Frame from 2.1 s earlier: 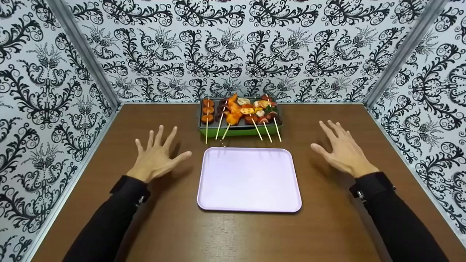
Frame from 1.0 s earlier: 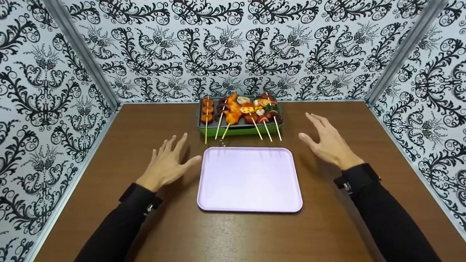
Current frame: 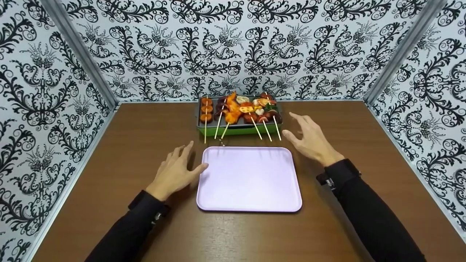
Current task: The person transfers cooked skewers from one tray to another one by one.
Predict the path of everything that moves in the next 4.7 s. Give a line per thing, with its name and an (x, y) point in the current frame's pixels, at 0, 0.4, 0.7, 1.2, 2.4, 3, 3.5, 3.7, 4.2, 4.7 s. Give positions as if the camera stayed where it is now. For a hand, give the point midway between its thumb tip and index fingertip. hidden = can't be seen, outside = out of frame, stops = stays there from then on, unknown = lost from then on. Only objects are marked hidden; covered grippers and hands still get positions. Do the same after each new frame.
shrimp, green pepper and octopus skewer: (272, 110) (272, 110) (272, 110) (272, 110) (271, 109) (271, 109) (274, 108) (273, 109) (265, 119) (254, 140)
left hand: (201, 154) (202, 156) (203, 156) (205, 158) (203, 168) stops
right hand: (289, 124) (283, 126) (280, 127) (278, 127) (276, 131) (277, 131) (278, 132) (278, 135) (272, 150) (262, 174)

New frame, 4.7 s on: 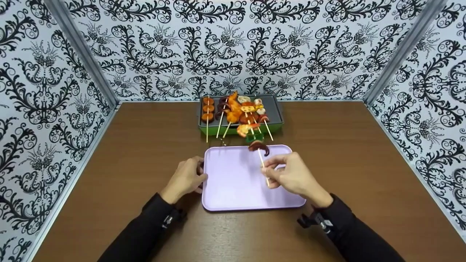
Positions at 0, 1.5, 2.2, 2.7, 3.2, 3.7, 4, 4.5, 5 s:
shrimp, green pepper and octopus skewer: (256, 140) (222, 178) stops
right hand: (264, 173) (228, 213) (224, 215) (229, 205) (249, 172) (265, 150) (271, 140) (274, 130) (269, 128)

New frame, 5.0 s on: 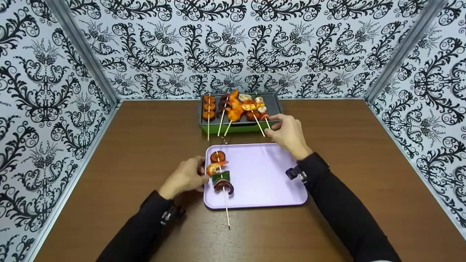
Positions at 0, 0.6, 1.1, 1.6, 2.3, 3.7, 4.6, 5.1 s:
mushroom and mixed pepper skewer: (263, 111) (263, 111) (263, 110) (263, 111) (267, 107) (264, 125) (250, 148) (244, 161)
right hand: (270, 126) (270, 128) (271, 130) (271, 132) (273, 130) (271, 156) (262, 180) (258, 192)

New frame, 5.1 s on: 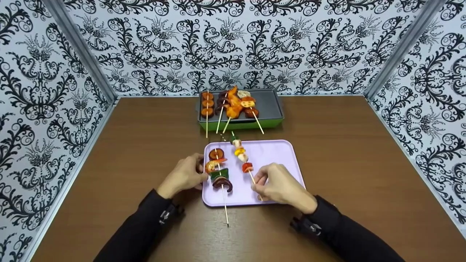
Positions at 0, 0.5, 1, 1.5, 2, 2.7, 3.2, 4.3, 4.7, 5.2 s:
mushroom and mixed pepper skewer: (243, 159) (237, 169) (235, 173) stops
right hand: (257, 190) (250, 198) (245, 205) (240, 208) (243, 196) (257, 167) (264, 138) (255, 119) (257, 120) (259, 123)

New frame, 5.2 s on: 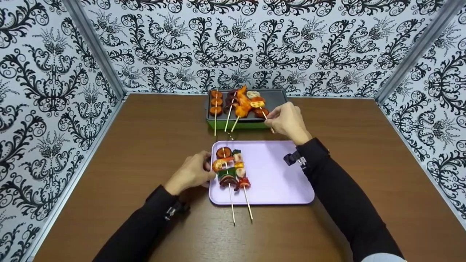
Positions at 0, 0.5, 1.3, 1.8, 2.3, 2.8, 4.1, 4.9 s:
lotus root and shiitake skewer: (258, 105) (259, 105) (262, 104) (263, 103) (264, 102) (264, 105) (260, 133) (256, 153)
right hand: (268, 123) (268, 126) (267, 128) (267, 129) (268, 130) (268, 135) (269, 169) (269, 189)

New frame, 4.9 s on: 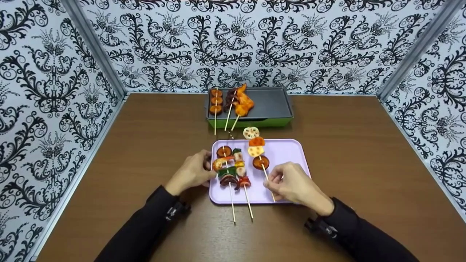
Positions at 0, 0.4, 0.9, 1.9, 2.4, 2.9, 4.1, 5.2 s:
lotus root and shiitake skewer: (256, 151) (255, 158) (254, 162) stops
right hand: (270, 188) (268, 194) (266, 199) (260, 198) (261, 196) (263, 189) (272, 157) (257, 124)

